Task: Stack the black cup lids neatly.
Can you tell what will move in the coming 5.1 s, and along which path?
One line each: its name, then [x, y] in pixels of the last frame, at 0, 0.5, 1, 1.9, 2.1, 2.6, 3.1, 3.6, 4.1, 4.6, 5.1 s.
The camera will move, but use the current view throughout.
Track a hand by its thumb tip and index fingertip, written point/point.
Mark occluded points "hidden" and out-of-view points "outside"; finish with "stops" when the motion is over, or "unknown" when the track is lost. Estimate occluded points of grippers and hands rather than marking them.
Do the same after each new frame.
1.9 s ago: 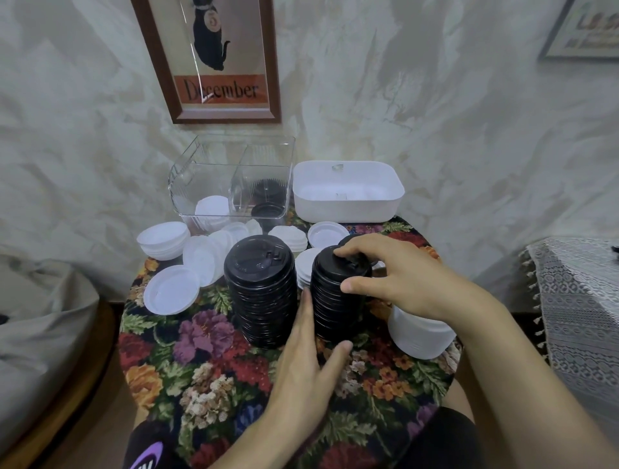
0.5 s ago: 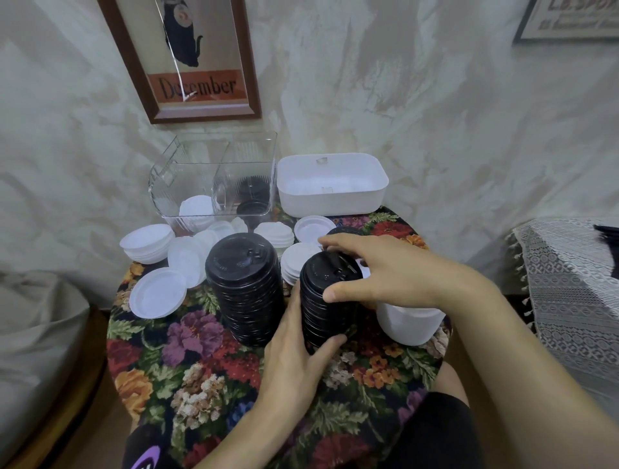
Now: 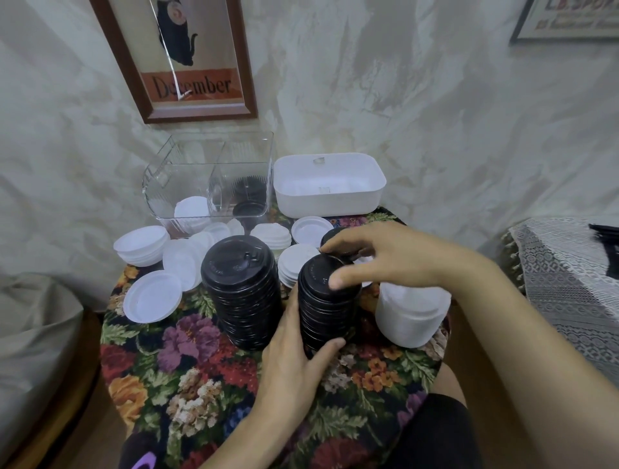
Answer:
black cup lid: [337, 237] [343, 243] [341, 224] [336, 284] [336, 284] [338, 283] [338, 283] [338, 283] [338, 283] [338, 283] [339, 294]
white cup lid: hidden [363, 270] [363, 270] [363, 270] [363, 270] [363, 270] [354, 265] [347, 229] stops
small white cup lid: hidden hidden [338, 243] [338, 243] [338, 243] [341, 245] [352, 229] [352, 229] hidden hidden hidden
left hand: [343, 336]/[301, 276] [348, 350]/[309, 284] [350, 348]/[312, 283] [347, 349]/[314, 283] [349, 350]/[315, 282] [350, 349]/[314, 284] [351, 348]/[314, 283] [349, 350]/[315, 284] [350, 350]/[311, 284] [350, 350]/[314, 283] [352, 365]/[311, 292]
right hand: [327, 282]/[319, 251] [347, 259]/[336, 232] [352, 237]/[334, 210] [328, 310]/[315, 252] [325, 313]/[315, 256] [339, 262]/[334, 237] [349, 258]/[349, 249] [347, 225]/[352, 220] [339, 263]/[331, 247] [357, 267]/[339, 257] [362, 268]/[367, 261]

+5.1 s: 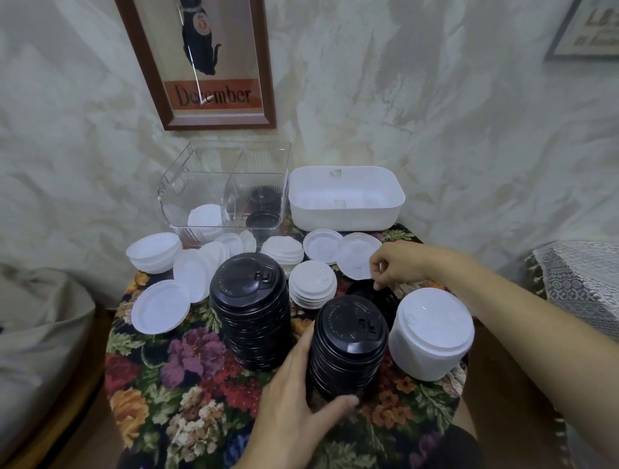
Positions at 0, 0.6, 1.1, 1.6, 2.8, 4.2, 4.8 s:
narrow stack of black lids: [348, 346] [359, 302] stops
black cup lid: [352, 323] [364, 275] stops
large black cup lid: [372, 295] [356, 241] [311, 250] [245, 261] [243, 278] stops
left hand: [362, 400]/[323, 318] [375, 341]/[331, 276] [270, 367]/[264, 373] [261, 317]/[229, 260] [237, 293]/[231, 248] [244, 378]/[223, 320] [392, 411]/[387, 365]
right hand: [376, 289]/[382, 283] [372, 235]/[369, 229] [314, 223]/[314, 223] [263, 268]/[251, 249] [244, 301]/[255, 259] [276, 375]/[286, 312] [437, 433]/[426, 410]

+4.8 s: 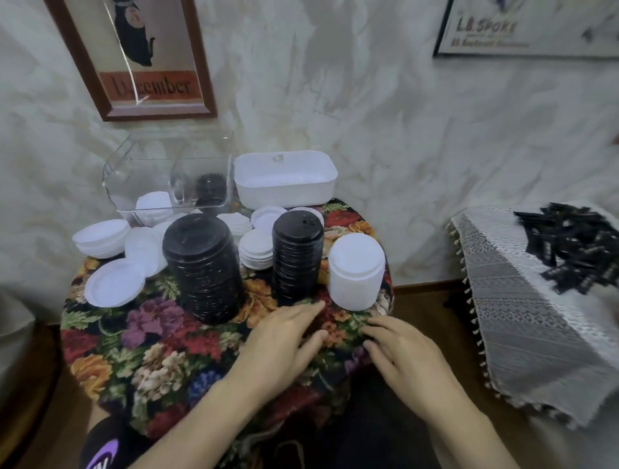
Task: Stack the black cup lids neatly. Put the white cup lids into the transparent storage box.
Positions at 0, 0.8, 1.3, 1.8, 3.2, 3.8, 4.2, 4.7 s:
narrow stack of black lids: [297, 255] [297, 255] [297, 255] [297, 255] [297, 255] [297, 255] [297, 255] [307, 247]
tall stack of white lids: [355, 271] [361, 263] [358, 231] [362, 269] [120, 306] stops
left hand: [328, 327]/[325, 298] [358, 266]/[347, 261] [367, 238]/[347, 226] [364, 293]/[345, 266] [60, 310]/[93, 312] [255, 338]/[253, 319] [296, 303]/[263, 259] [302, 278]/[286, 238]
right hand: [366, 344]/[359, 330] [385, 242]/[372, 250] [378, 211]/[366, 219] [388, 252]/[375, 256] [147, 324]/[147, 300] [285, 352]/[278, 333] [327, 286]/[323, 256] [313, 276]/[324, 231]

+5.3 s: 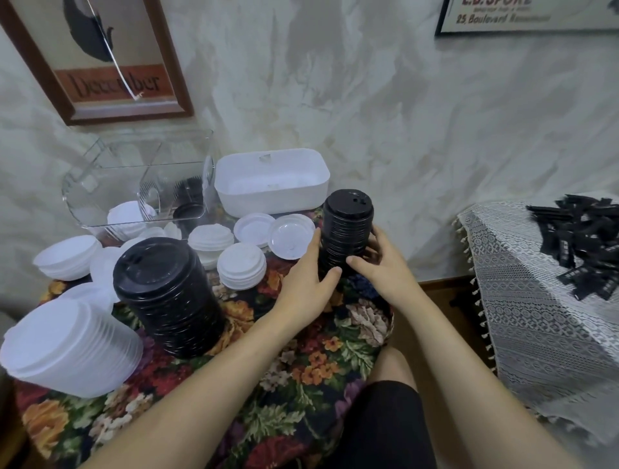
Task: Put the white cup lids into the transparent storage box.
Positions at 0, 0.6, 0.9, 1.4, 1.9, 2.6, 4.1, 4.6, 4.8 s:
narrow stack of black lids: [345, 232] [342, 217] stops
wide stack of black lids: [169, 296] [169, 296] [169, 296] [187, 292] [307, 271] [325, 271] stops
tall stack of white lids: [71, 347] [71, 347] [71, 347] [71, 347] [71, 347] [71, 347] [86, 327] [132, 337] [132, 337]
large black cup lid: [154, 268] [154, 268] [154, 268] [171, 262] [303, 241] [325, 241] stops
left hand: [339, 266]/[324, 222] [213, 367]/[218, 362] [185, 364]/[161, 346] [202, 338]/[151, 289] [313, 318]/[276, 265] [254, 352]/[241, 315] [61, 322]/[70, 302] [110, 341]/[107, 292] [114, 338]/[114, 289]
right hand: [348, 258]/[359, 218] [259, 340]/[261, 301] [220, 333]/[216, 291] [215, 334]/[217, 274] [321, 318]/[332, 263] [319, 361]/[326, 315] [97, 294]/[121, 301] [160, 303]/[147, 303] [163, 301]/[146, 309]

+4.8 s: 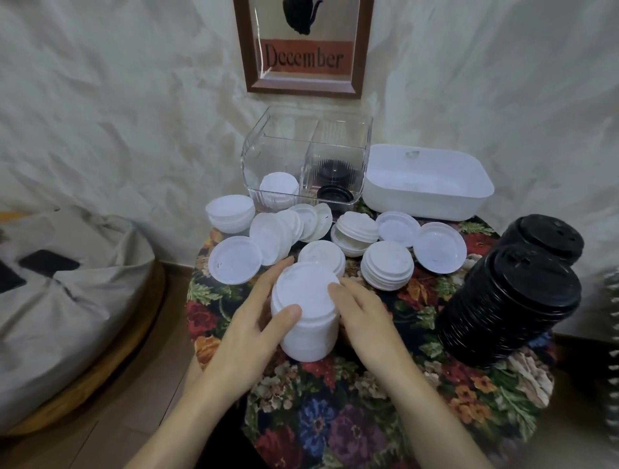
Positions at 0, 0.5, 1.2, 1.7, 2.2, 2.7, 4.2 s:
few nested white lids: [276, 234] [276, 234] [302, 225] [291, 221] [281, 232] [300, 272] [305, 292]
white cup lid: [265, 239] [265, 239] [316, 237] [355, 261] [356, 273] [353, 275] [305, 283]
left hand: [303, 311]/[294, 260] [311, 318]/[299, 262] [276, 232]/[282, 236] [260, 215]/[272, 223] [247, 236]/[260, 216] [267, 268]/[279, 253] [318, 332]/[285, 251]
right hand: [331, 283]/[314, 286] [325, 282]/[315, 290] [329, 283]/[319, 284] [345, 263]/[346, 261] [368, 269]/[375, 280] [364, 274]/[366, 283] [306, 313]/[305, 265]

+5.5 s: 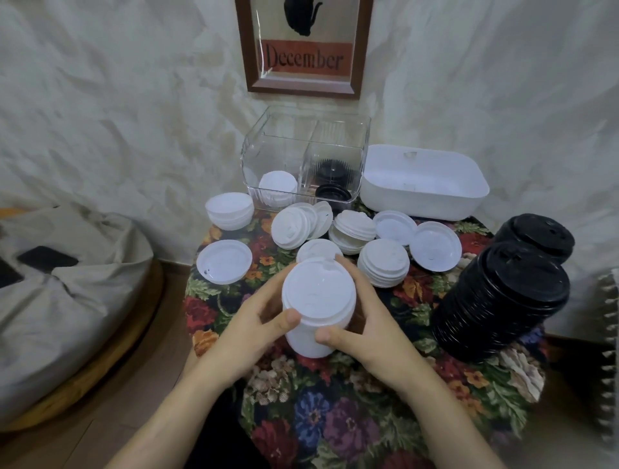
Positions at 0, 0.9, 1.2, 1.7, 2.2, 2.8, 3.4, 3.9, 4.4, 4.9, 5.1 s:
white cup lid: [224, 261] [257, 246] [276, 227] [316, 263] [318, 281] [317, 279] [317, 285] stops
short stack of white lids: [229, 211] [229, 211] [229, 211] [229, 211] [229, 211] [229, 211] [229, 211] [235, 210] [263, 238] [277, 239] [269, 217]
left hand: [307, 307]/[308, 264] [253, 238]/[255, 248] [263, 217]/[263, 224] [292, 250]/[304, 227] [325, 287]/[322, 240] [332, 314]/[323, 251] [312, 291]/[316, 252] [242, 236]/[230, 201] [269, 256]/[259, 244] [261, 233]/[271, 237] [254, 206]/[255, 223]
right hand: [308, 334]/[330, 255] [307, 328]/[327, 258] [307, 327]/[327, 257] [307, 324]/[328, 256] [306, 325]/[324, 261] [304, 328]/[339, 247] [312, 318]/[327, 257] stops

